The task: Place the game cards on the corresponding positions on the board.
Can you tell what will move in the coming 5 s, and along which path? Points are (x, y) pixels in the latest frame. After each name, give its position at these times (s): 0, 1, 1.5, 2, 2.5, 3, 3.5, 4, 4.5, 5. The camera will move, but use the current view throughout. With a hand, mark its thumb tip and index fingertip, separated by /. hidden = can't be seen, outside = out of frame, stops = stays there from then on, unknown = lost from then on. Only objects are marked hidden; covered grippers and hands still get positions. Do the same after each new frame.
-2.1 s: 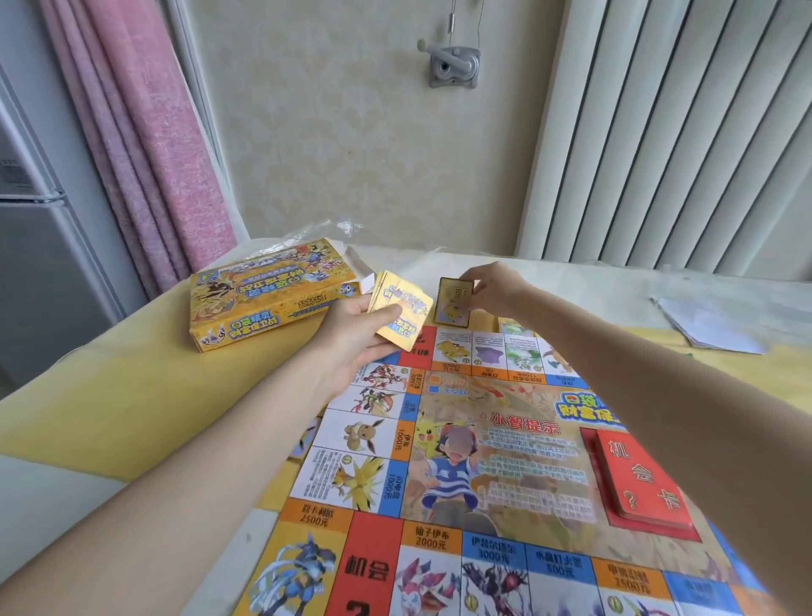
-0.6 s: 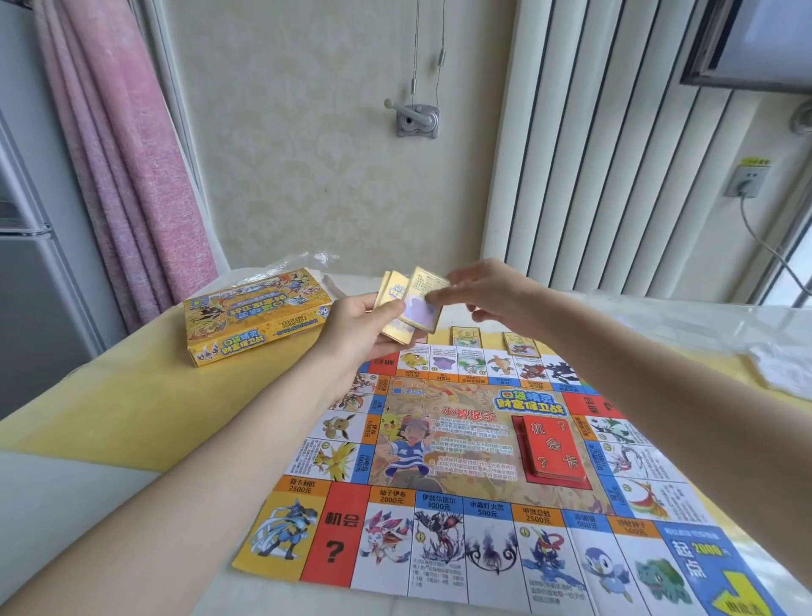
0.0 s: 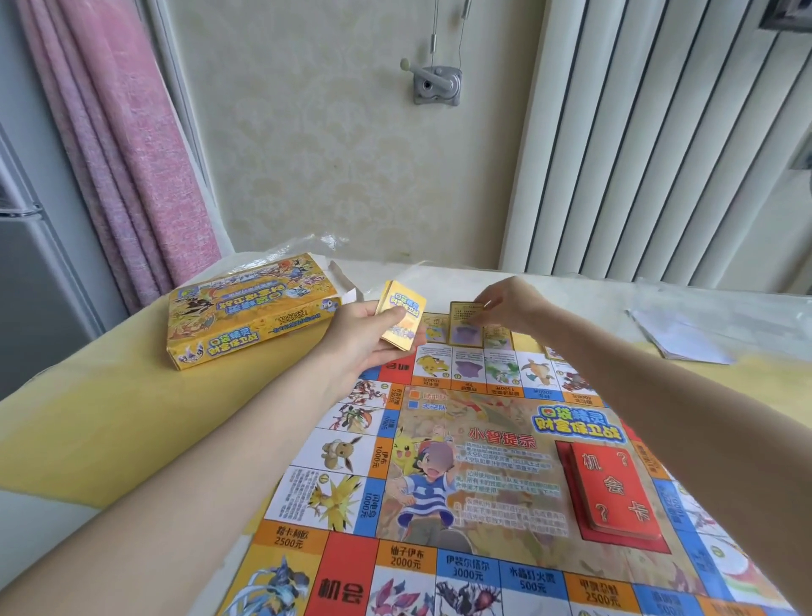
stack of yellow cards: (400, 315) (433, 320) (432, 333) (443, 345) (404, 317) (259, 324) (258, 339) (267, 338) (262, 348) (306, 337)
yellow card with red and white creature: hidden hidden (493, 336) (507, 351) (454, 281) (322, 357) (293, 379) (313, 319) (297, 385) (298, 386)
left hand: (404, 312)/(412, 313) (444, 321)/(447, 313) (429, 318)/(442, 322) (463, 352)/(472, 345) (429, 318)/(432, 304) (265, 327)/(264, 313) (264, 340)/(261, 327) (272, 343)/(268, 330) (269, 349)/(266, 334) (320, 328)/(326, 330)
right hand: (468, 320)/(472, 304) (471, 301)/(478, 309) (505, 299)/(500, 315) (528, 262)/(509, 304) (458, 297)/(471, 297) (335, 358)/(335, 344) (305, 369)/(299, 356) (307, 339)/(309, 317) (313, 369)/(323, 351) (402, 310)/(400, 308)

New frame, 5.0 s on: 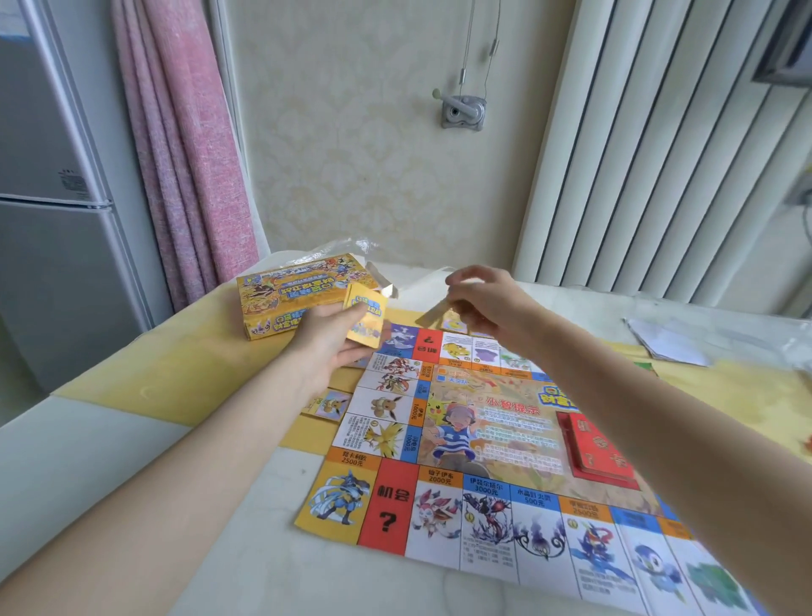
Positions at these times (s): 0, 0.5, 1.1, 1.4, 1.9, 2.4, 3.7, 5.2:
stack of yellow cards: (364, 315) (443, 325) (454, 288) (370, 280) (327, 307) (334, 325) (331, 331) (356, 371)
yellow Lucario card: (435, 314) (491, 323) (484, 245) (449, 262) (377, 326) (366, 328) (365, 322) (285, 498)
left hand: (375, 309)/(379, 311) (460, 320)/(468, 329) (472, 277)/(478, 280) (374, 280)/(382, 276) (333, 306)/(333, 302) (340, 325)/(337, 321) (339, 334)/(332, 328) (367, 356)/(375, 358)
right hand: (440, 299)/(438, 297) (486, 308)/(501, 322) (498, 269)/(501, 272) (466, 278)/(465, 275) (378, 306)/(379, 303) (368, 309)/(363, 308) (366, 323)/(364, 302) (434, 342)/(439, 354)

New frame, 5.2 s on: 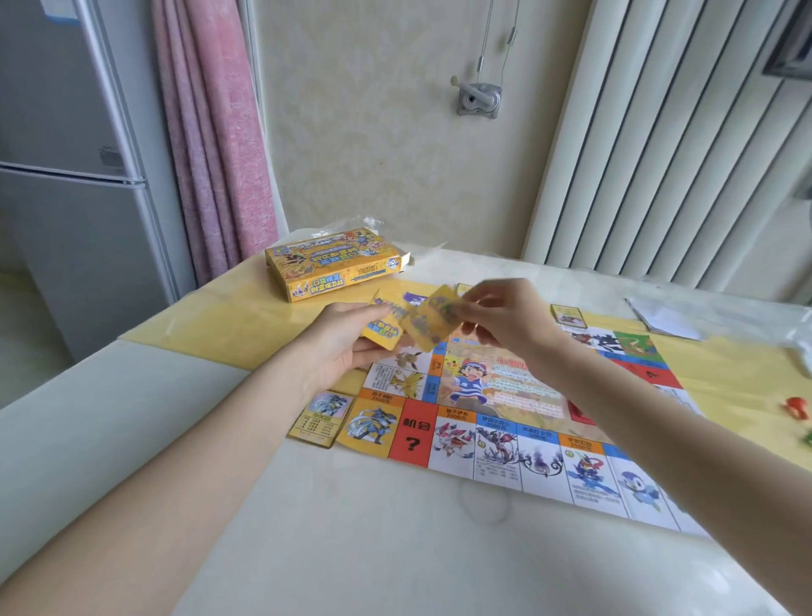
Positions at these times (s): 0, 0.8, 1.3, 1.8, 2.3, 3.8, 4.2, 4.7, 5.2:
stack of yellow cards: (384, 324) (441, 287) (459, 294) (553, 405) (549, 423) (542, 358) (642, 324) (657, 354) (639, 343)
yellow Greninja card: (433, 318) (466, 298) (523, 269) (622, 553) (615, 562) stops
yellow card with green and white creature: hidden hidden hidden hidden hidden (608, 392) (735, 348) (725, 405) (730, 408)
left hand: (395, 310)/(401, 314) (456, 294)/(464, 291) (473, 309)/(480, 296) (553, 392)/(574, 407) (556, 417)/(569, 407) (561, 381)/(570, 367) (651, 347)/(660, 334) (649, 348)/(672, 355) (642, 344)/(652, 342)
right hand: (454, 298)/(459, 308) (486, 310)/(488, 308) (533, 271)/(532, 269) (613, 532)/(620, 523) (598, 482)/(627, 480) (627, 381)/(635, 380) (738, 349)/(745, 351) (719, 404)/(727, 394) (718, 346)/(706, 342)

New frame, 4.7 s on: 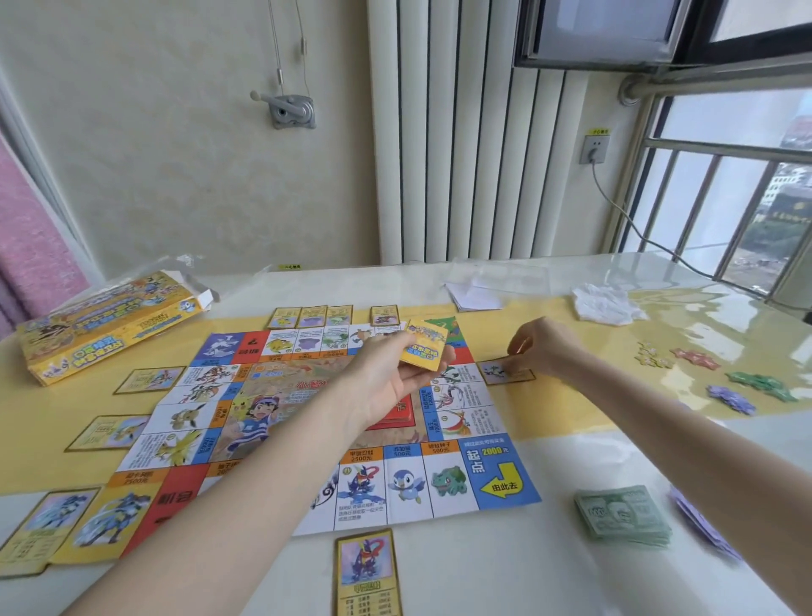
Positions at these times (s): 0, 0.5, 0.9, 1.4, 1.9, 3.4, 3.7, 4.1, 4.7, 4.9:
stack of yellow cards: (424, 344) (406, 338) (407, 354) (385, 331) (401, 402) hidden hidden hidden hidden hidden
yellow Bulbasaur card: hidden (459, 336) (447, 347) (424, 324) (444, 437) (484, 587) stops
yellow card with pink Sylveon: hidden hidden hidden hidden hidden (334, 414) (249, 441) (147, 584) outside outside
left hand: (417, 340)/(436, 342) (407, 339)/(418, 335) (415, 347)/(426, 355) (395, 328)/(405, 333) (426, 413)/(424, 419) (323, 417)/(356, 351) (234, 427)/(277, 371) (172, 537)/(209, 509) (200, 555)/(211, 552) (281, 476)/(293, 477)
right hand: (503, 369)/(511, 357) (466, 325)/(463, 322) (446, 325)/(452, 343) (435, 334)/(441, 330) (437, 432)/(423, 395) (381, 408)/(366, 393) (283, 432)/(286, 412) (186, 553)/(190, 532) (203, 591)/(198, 576) (299, 479)/(296, 488)

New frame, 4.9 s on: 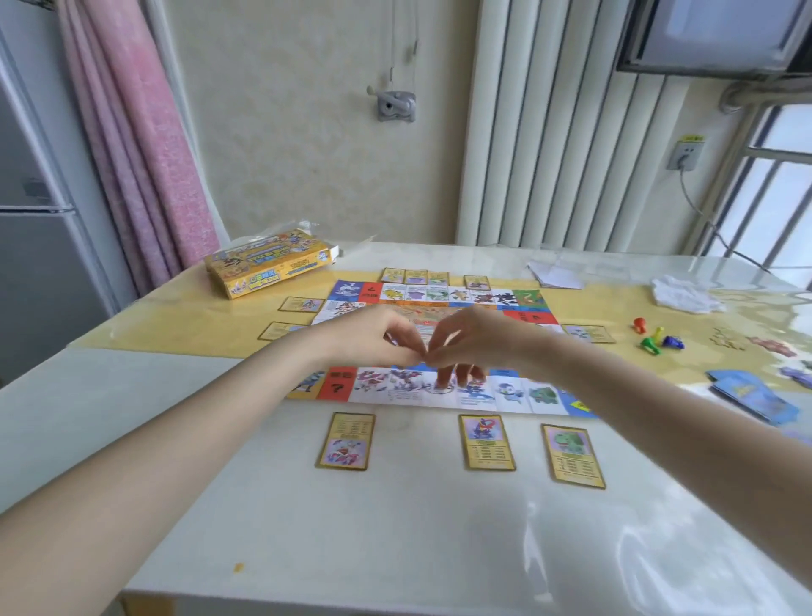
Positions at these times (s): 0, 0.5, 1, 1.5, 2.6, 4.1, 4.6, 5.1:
stack of blue cards: (752, 395) (752, 395) (757, 392) (742, 330) (538, 274) (504, 274) (507, 288) (514, 309)
blue card with brown Eevee: hidden hidden hidden hidden hidden (540, 276) (577, 297) (551, 301)
left hand: (430, 359)/(437, 361) (652, 373)/(660, 380) (687, 372)/(699, 382) (688, 335)/(691, 341) (532, 255)/(562, 271) (509, 272)/(516, 274) (506, 283)/(517, 281) (524, 303)/(532, 302)
right hand: (445, 361)/(446, 364) (713, 375)/(696, 361) (732, 403)/(754, 372) (713, 334)/(711, 325) (528, 310)/(539, 271) (546, 282)/(542, 267) (578, 307)/(573, 290) (542, 309)/(551, 298)

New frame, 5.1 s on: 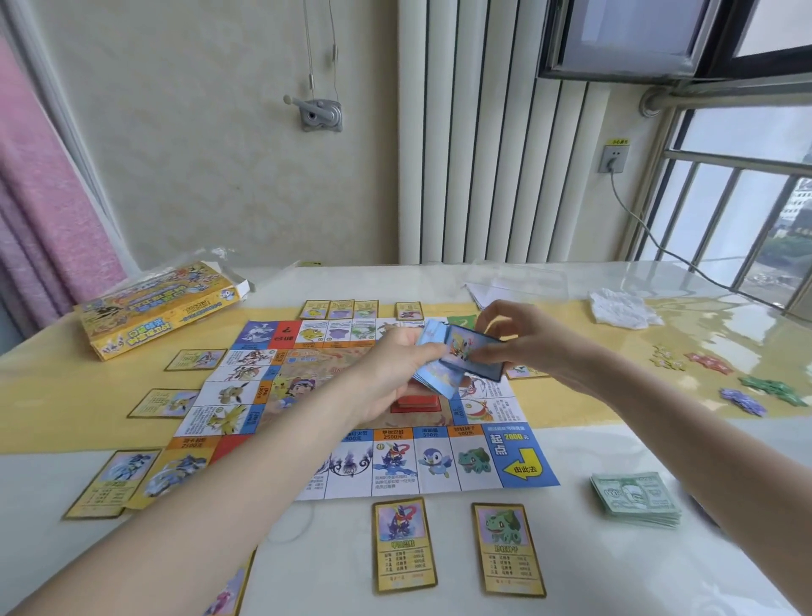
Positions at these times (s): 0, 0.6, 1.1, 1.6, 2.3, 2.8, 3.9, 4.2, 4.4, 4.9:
stack of blue cards: (435, 359) (304, 328) (140, 359) (136, 379) (249, 335) (337, 325) (487, 354) (481, 340) (456, 342) (468, 354)
blue card with brown Eevee: (473, 352) (354, 335) (206, 352) (182, 377) stops
blue card with pink creature: hidden hidden hidden hidden (291, 321) (367, 317) (518, 321) (545, 327) (548, 387) (542, 388)
left hand: (448, 349)/(456, 349) (303, 319)/(316, 321) (136, 351)/(144, 342) (133, 368)/(134, 362) (254, 317)/(260, 315) (349, 312)/(361, 315) (500, 340)/(512, 346) (490, 331)/(498, 340) (465, 332)/(475, 334) (474, 348)/(474, 342)
right hand: (469, 355)/(478, 340) (356, 326)/(342, 307) (220, 342)/(226, 331) (195, 367)/(214, 356) (316, 310)/(314, 305) (382, 303)/(388, 319) (512, 307)/(501, 308) (539, 326)/(537, 319) (543, 381)/(530, 373) (520, 366)/(526, 363)

